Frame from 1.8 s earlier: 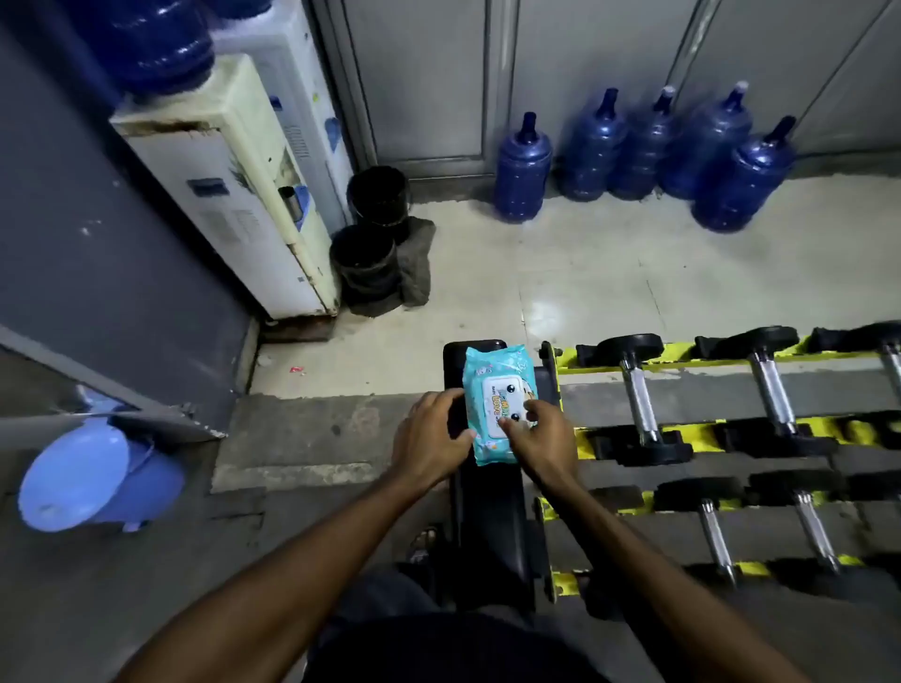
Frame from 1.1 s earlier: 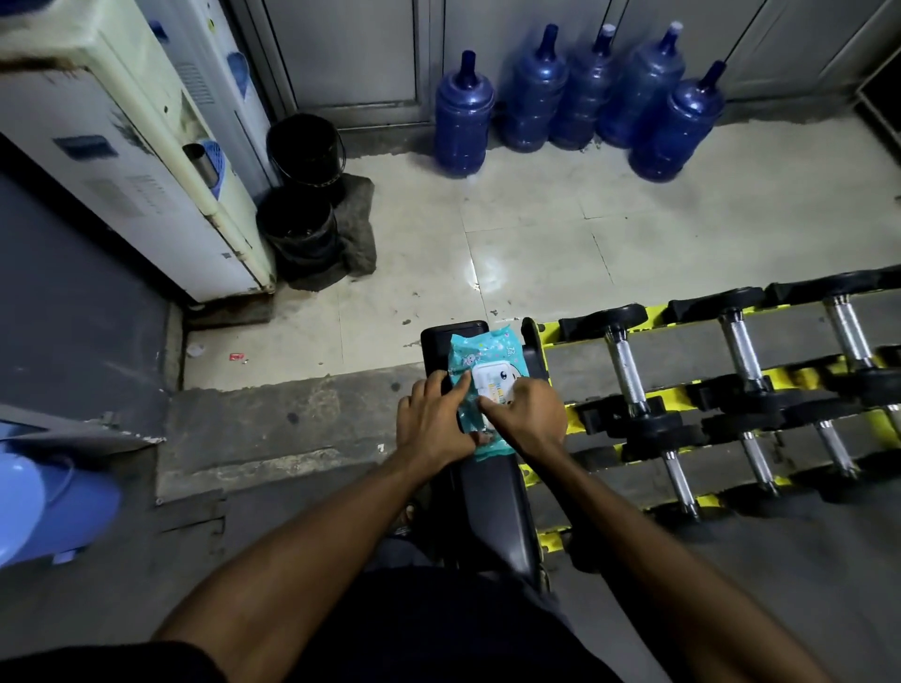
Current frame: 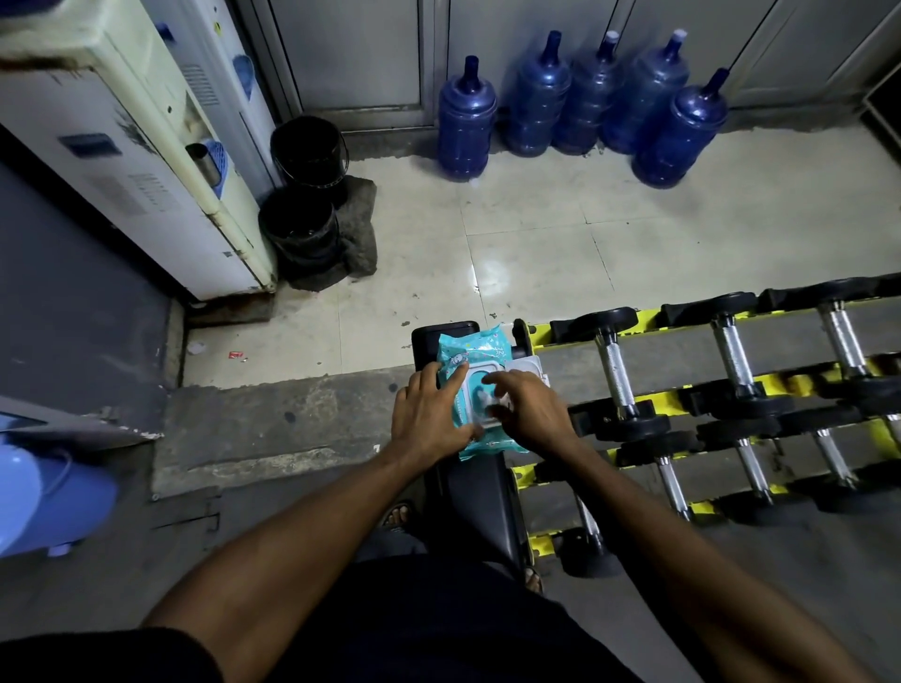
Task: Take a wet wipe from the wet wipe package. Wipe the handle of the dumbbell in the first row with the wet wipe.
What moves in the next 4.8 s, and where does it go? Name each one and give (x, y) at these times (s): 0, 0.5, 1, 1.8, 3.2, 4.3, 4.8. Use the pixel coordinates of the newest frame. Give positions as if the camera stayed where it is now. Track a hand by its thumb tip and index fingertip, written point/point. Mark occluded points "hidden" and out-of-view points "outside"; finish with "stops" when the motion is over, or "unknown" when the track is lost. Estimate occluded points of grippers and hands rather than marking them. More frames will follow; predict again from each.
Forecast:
white wet wipe: (489, 401) (495, 390) (493, 396) (497, 394) (501, 391) (564, 422) (598, 527)
left hand: (483, 427)/(458, 358) (483, 426)/(459, 357) (483, 426)/(459, 357) (481, 425)/(459, 358) (484, 424)/(459, 358) (534, 441)/(526, 394) (617, 546)/(590, 508)
right hand: (491, 406)/(487, 388) (516, 365)/(516, 371) (498, 390)/(502, 394) (511, 399)/(499, 391) (510, 394)/(504, 380) (561, 412)/(563, 408) (613, 515)/(591, 505)

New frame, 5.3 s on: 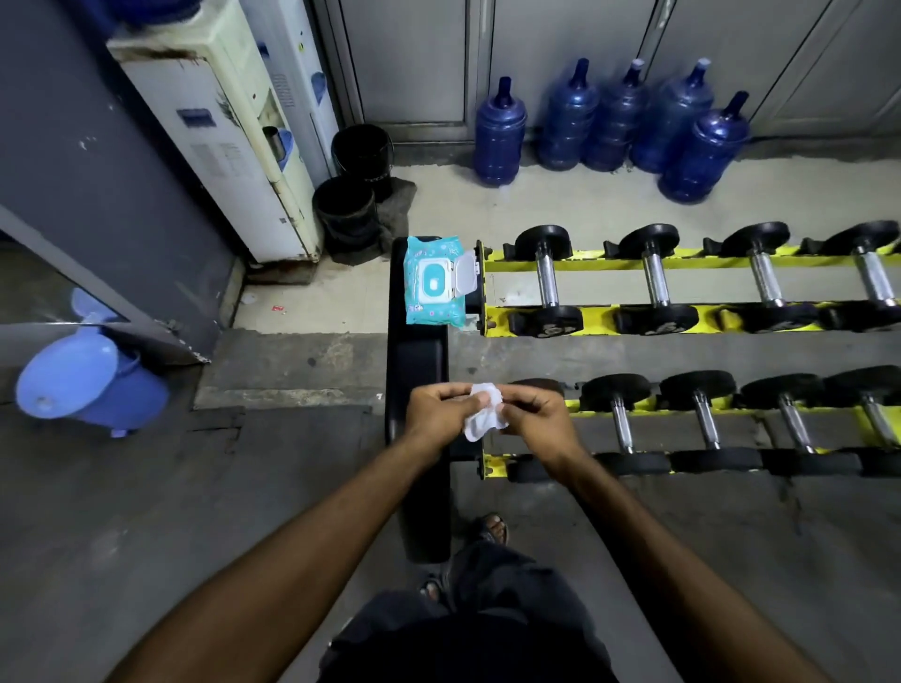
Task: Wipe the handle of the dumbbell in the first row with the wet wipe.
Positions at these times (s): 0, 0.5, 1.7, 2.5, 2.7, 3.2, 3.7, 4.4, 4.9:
white wet wipe: (484, 410) (545, 391) (554, 293) (549, 292) (547, 292) (562, 306) (560, 304) hidden hidden
left hand: (484, 401)/(478, 394) (534, 405)/(527, 383) (538, 337)/(543, 305) (536, 333)/(541, 311) (535, 332)/(543, 306) (541, 323)/(544, 304) stops
right hand: (497, 409)/(487, 392) (550, 394)/(554, 388) (561, 297)/(559, 291) (536, 299)/(534, 296) (556, 293)/(556, 292) (569, 313)/(562, 309) (570, 309)/(569, 308) (542, 300)/(537, 301) (547, 295)/(540, 296)

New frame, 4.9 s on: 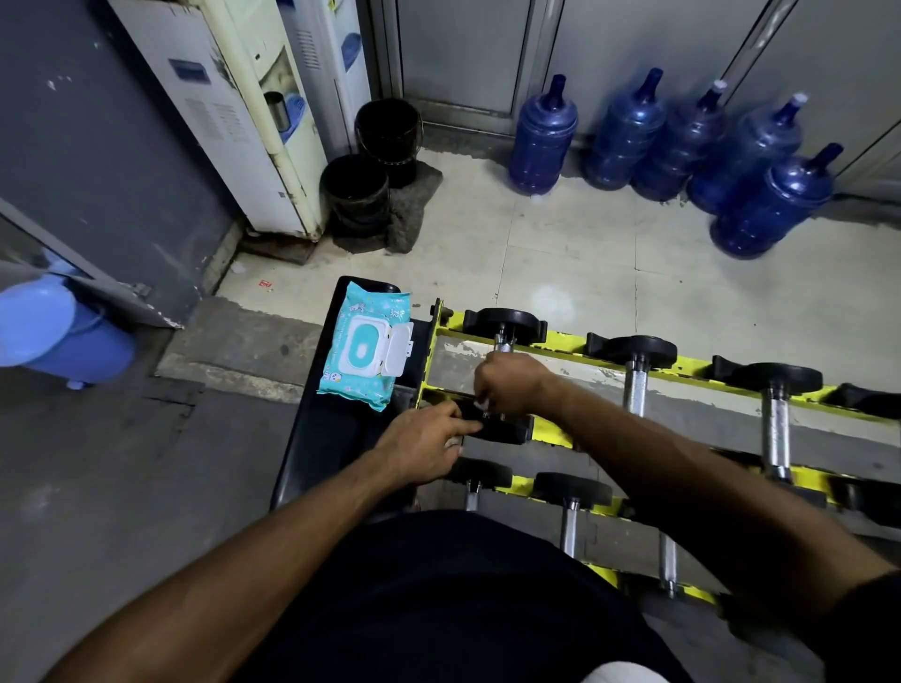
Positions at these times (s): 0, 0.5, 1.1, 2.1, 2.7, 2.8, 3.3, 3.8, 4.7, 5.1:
white wet wipe: hidden (512, 398) (500, 394) hidden (516, 365) (516, 362) (515, 383) (508, 343) (500, 350) (512, 347)
right hand: (490, 398)/(483, 395) (515, 410)/(505, 407) (504, 397)/(503, 389) (486, 399)/(484, 391) (514, 377)/(516, 368) (512, 374)/(513, 366) (517, 385)/(513, 377) (515, 357)/(514, 339) (509, 376)/(505, 354) (512, 352)/(513, 345)

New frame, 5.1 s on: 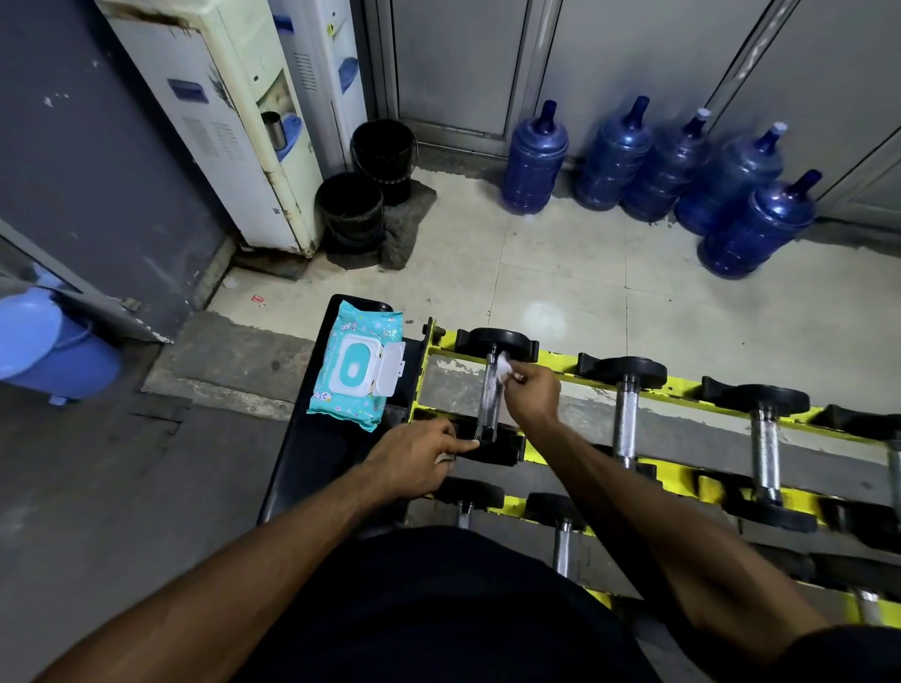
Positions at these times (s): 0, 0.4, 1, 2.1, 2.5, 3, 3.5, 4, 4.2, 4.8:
white wet wipe: (504, 368) (482, 383) hidden (508, 387) (505, 379) (487, 381) (489, 400) (491, 420) stops
left hand: (455, 456)/(479, 432) (454, 457)/(479, 432) (449, 471)/(476, 439) (453, 467)/(479, 433) (451, 464)/(478, 433) (454, 468)/(479, 434) stops
right hand: (504, 372)/(505, 365) (491, 393)/(492, 389) (483, 393)/(481, 393) (504, 397)/(497, 387) (501, 386)/(506, 383) (489, 389)/(487, 376) (477, 412)/(475, 411) (508, 429)/(503, 430) (515, 434)/(499, 431) (471, 423)/(466, 423)

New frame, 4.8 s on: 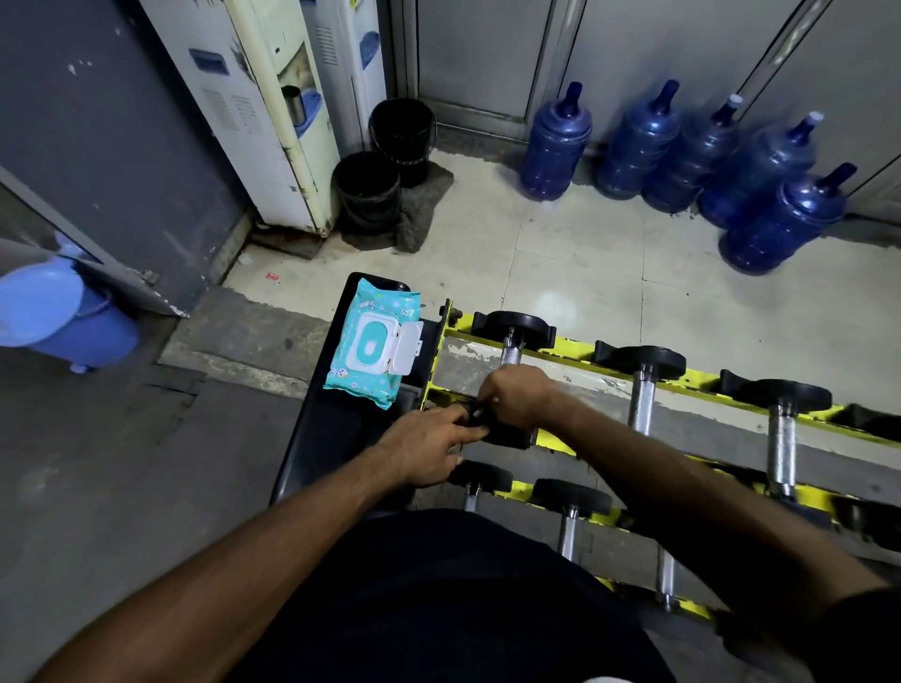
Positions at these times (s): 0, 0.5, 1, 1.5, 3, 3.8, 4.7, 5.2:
white wet wipe: (499, 404) (494, 404) (501, 387) (508, 371) hidden (513, 354) (508, 358) (510, 374)
left hand: (466, 455)/(490, 423) (465, 455)/(492, 419) (465, 443)/(494, 417) (468, 442)/(495, 416) (471, 431)/(498, 419) stops
right hand: (486, 405)/(480, 405) (512, 413)/(500, 410) (507, 371)/(503, 369) (523, 387)/(519, 391) (511, 374)/(501, 352) (525, 364)/(521, 361) (511, 367)/(506, 358) (513, 374)/(511, 372)

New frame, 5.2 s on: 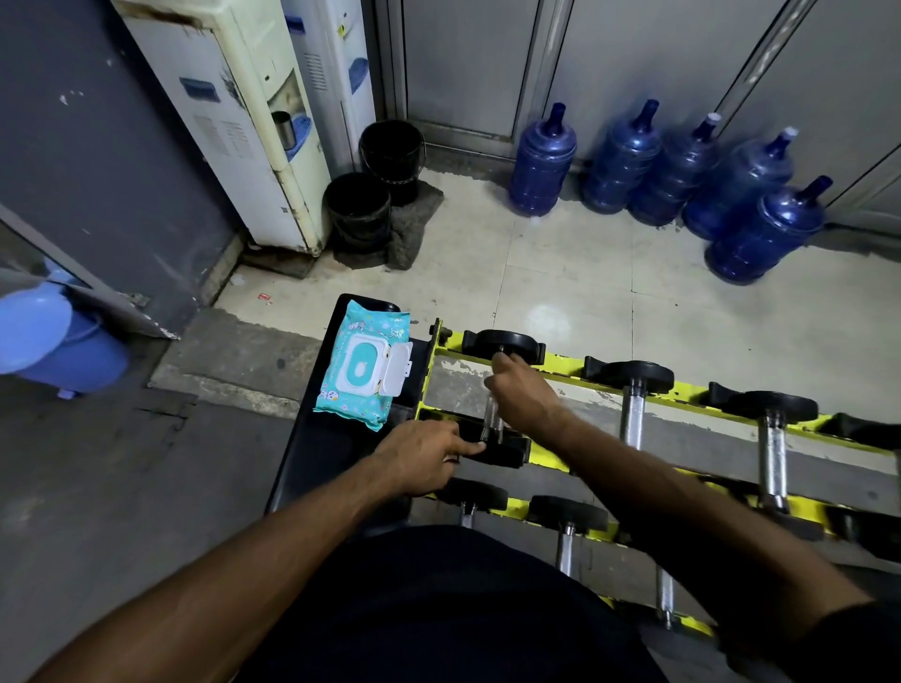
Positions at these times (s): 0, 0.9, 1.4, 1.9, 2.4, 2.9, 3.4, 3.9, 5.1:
white wet wipe: (501, 392) (507, 421) (496, 427) (542, 434) (593, 441) (655, 466) hidden hidden (640, 463)
left hand: (459, 452)/(488, 433) (461, 455)/(485, 436) (459, 456)/(485, 438) (455, 468)/(483, 442) (505, 483)/(527, 465) (613, 523)/(625, 477) (618, 535)/(621, 480) (615, 528)/(624, 478) (620, 521)/(626, 473)
right hand: (503, 392)/(501, 390) (511, 433)/(502, 426) (501, 439)/(498, 432) (496, 429)/(480, 424) (592, 440)/(593, 438) (660, 476)/(660, 454) (612, 455)/(608, 451) (629, 465)/(615, 460) (653, 473)/(648, 475)

